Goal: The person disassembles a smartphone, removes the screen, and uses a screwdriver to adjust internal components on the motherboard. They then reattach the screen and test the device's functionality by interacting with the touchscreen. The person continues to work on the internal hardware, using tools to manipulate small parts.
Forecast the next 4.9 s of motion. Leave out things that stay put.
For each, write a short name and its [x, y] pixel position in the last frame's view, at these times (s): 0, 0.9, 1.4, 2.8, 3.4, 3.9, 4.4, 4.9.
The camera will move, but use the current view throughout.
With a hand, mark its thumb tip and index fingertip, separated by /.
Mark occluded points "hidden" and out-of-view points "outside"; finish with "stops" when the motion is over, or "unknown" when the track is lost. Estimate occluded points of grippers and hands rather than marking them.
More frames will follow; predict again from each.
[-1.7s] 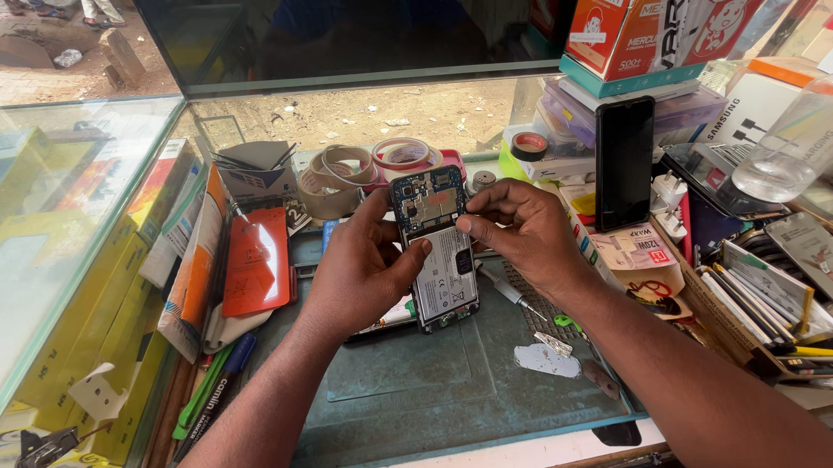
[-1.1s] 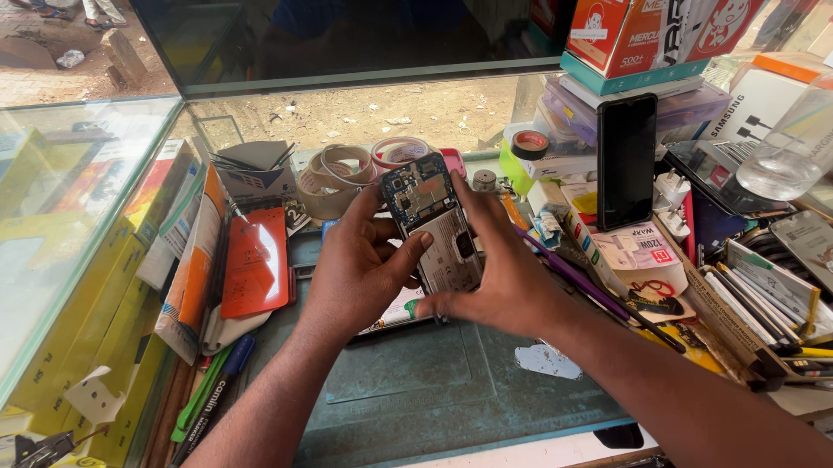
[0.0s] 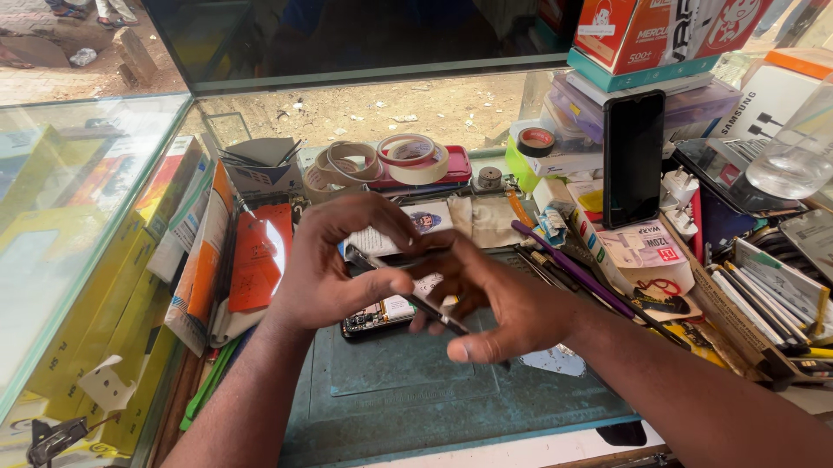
opened Vivo smartphone: [419, 302] [437, 330] [433, 335] [464, 338] stops
left hand: [413, 290]/[405, 252] [431, 269]/[381, 289] [419, 275]/[376, 291] [457, 270]/[439, 296] [456, 267]/[434, 298] [457, 267]/[433, 299] [457, 268]/[439, 295] [455, 268]/[438, 294]
right hand: [460, 352]/[417, 250] [459, 331]/[458, 327] [445, 335]/[452, 331] [485, 346]/[489, 332] [493, 347]/[492, 330] stops

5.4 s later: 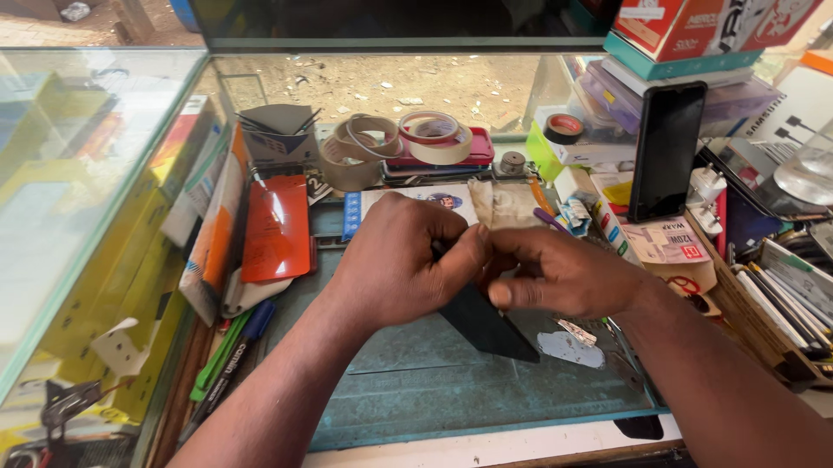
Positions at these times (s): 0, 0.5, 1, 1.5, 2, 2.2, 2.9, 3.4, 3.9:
opened Vivo smartphone: [478, 309] [464, 296] [473, 213] [477, 202] [471, 202] [470, 202] [474, 202] stops
left hand: [480, 234]/[456, 264] [466, 193]/[426, 262] [398, 148]/[411, 149] [458, 224]/[432, 177] [439, 191]/[431, 182] [443, 202]/[431, 181] [421, 204]/[432, 175] [438, 212]/[431, 193] [449, 225]/[430, 189]
right hand: [496, 303]/[470, 279] [487, 289]/[437, 278] [528, 191]/[449, 215] [530, 181]/[468, 192] [528, 187]/[462, 199] [529, 186]/[465, 198] [530, 185]/[466, 188] stops

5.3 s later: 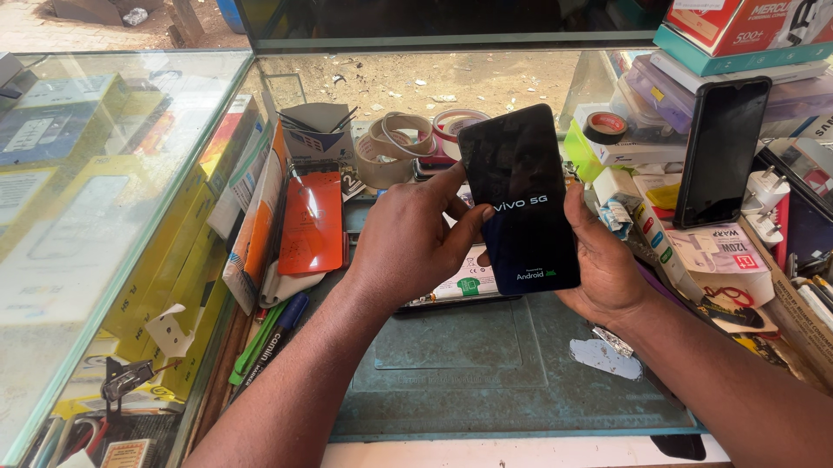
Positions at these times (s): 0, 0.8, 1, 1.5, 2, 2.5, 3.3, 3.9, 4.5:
opened Vivo smartphone: [519, 202] [522, 199] [522, 200] [524, 199] [525, 199] [524, 200] [495, 197] [508, 213] [485, 214]
left hand: [484, 214]/[473, 181] [487, 214]/[480, 171] [487, 213]/[481, 171] [489, 212]/[477, 187] [490, 213]/[481, 185] [485, 215]/[478, 179] [509, 223]/[484, 190] [489, 234]/[480, 186] [433, 167]/[454, 168]
right hand: [582, 186]/[507, 194] [585, 185]/[512, 184] [587, 184]/[513, 184] [588, 185]/[515, 184] [590, 185]/[512, 192] [589, 183]/[513, 190] [538, 230]/[495, 202] [490, 276]/[506, 178] [511, 239]/[523, 162]

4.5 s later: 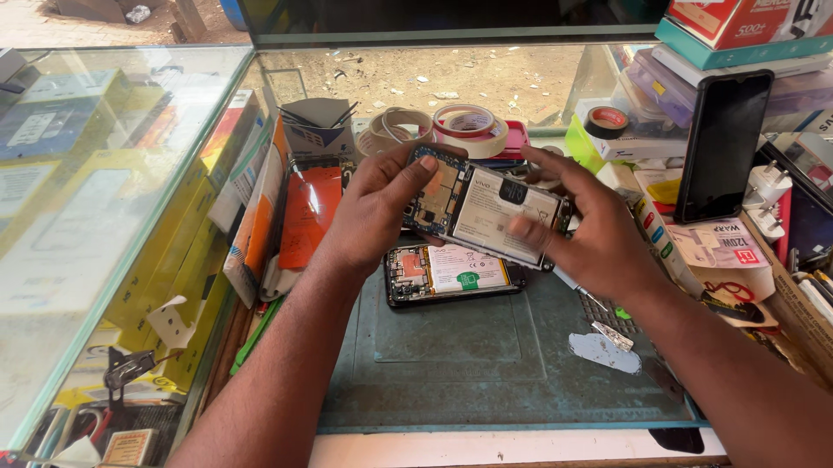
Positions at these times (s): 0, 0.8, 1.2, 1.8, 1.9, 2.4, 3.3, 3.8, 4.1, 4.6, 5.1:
opened Vivo smartphone: [484, 208] [484, 212] [478, 215] [473, 227] [471, 230] [472, 247] [490, 347] [485, 357] stops
left hand: [432, 160]/[453, 162] [445, 172]/[448, 175] [435, 170]/[448, 174] [428, 170]/[447, 178] [431, 170]/[445, 182] [453, 179]/[453, 199] [443, 343]/[406, 287] [459, 413]/[416, 292] [459, 408]/[418, 298] [457, 409]/[413, 298] [452, 407]/[414, 307]
right hand: [509, 232]/[521, 156] [518, 221]/[509, 206] [510, 223]/[505, 216] [499, 243]/[499, 235] [498, 246]/[497, 238] [502, 269]/[495, 258] [513, 333]/[484, 316] [501, 357]/[478, 318] [509, 348]/[485, 314] [590, 259]/[602, 253] [614, 275]/[638, 261]

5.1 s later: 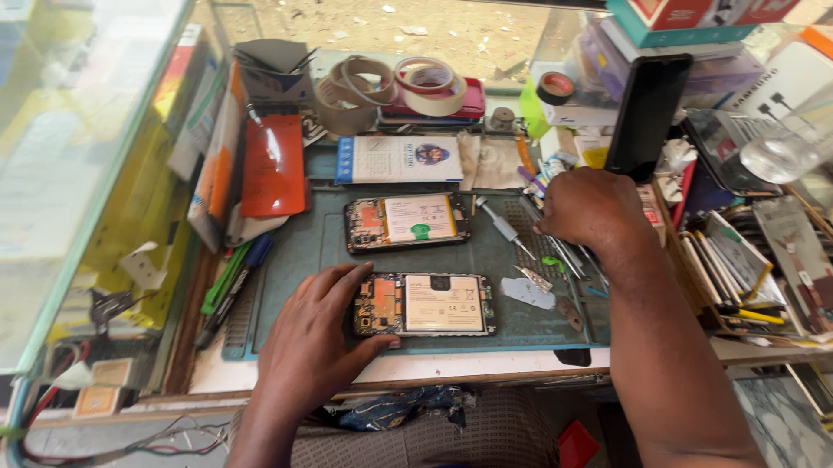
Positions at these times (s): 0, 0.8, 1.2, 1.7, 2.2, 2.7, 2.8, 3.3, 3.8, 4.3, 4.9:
metal tweezers: hidden [478, 167] [432, 223] [425, 232] [428, 233] [427, 232] [428, 232] [426, 231] [426, 233] [433, 225] [418, 204]
left hand: [393, 345]/[363, 259] [393, 344]/[355, 262] [386, 324]/[355, 265] [373, 313]/[355, 266] [374, 314]/[356, 268] [386, 325]/[366, 266] [388, 327]/[368, 268] [408, 346]/[374, 266] [423, 362]/[385, 273] [421, 363]/[381, 274] [411, 343]/[360, 268]
right hand: [543, 235]/[564, 224] [470, 185]/[472, 149] [416, 252]/[418, 228] [409, 259]/[411, 235] [411, 258]/[413, 239] [411, 262]/[414, 240] [411, 261]/[413, 239] [410, 261]/[412, 238] [409, 262]/[411, 239] [416, 253]/[418, 231] [428, 222]/[419, 183]

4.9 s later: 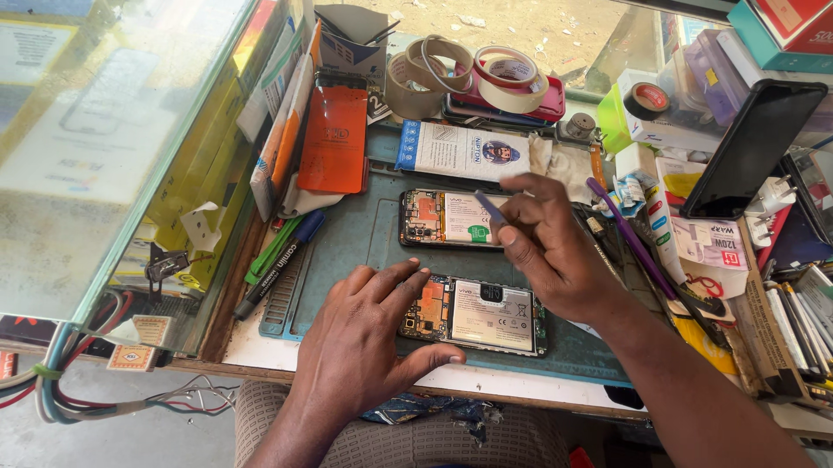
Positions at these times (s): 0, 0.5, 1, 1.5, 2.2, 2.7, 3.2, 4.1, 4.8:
metal tweezers: [495, 213] [466, 278] hidden hidden hidden [488, 272] [472, 281] [538, 213] [586, 263]
left hand: [465, 361]/[416, 269] [457, 359]/[416, 273] [458, 360]/[415, 274] [457, 357]/[414, 271] [455, 356]/[415, 272] [458, 365]/[423, 273] [464, 379]/[431, 277] [458, 367]/[425, 259] [440, 355]/[431, 251]
right hand: [503, 234]/[499, 191] [487, 286]/[454, 271] [488, 290]/[454, 278] [486, 290]/[453, 277] [485, 290]/[454, 276] [477, 288]/[467, 267] [480, 294]/[450, 272] [529, 234]/[535, 241] [577, 238]/[598, 217]

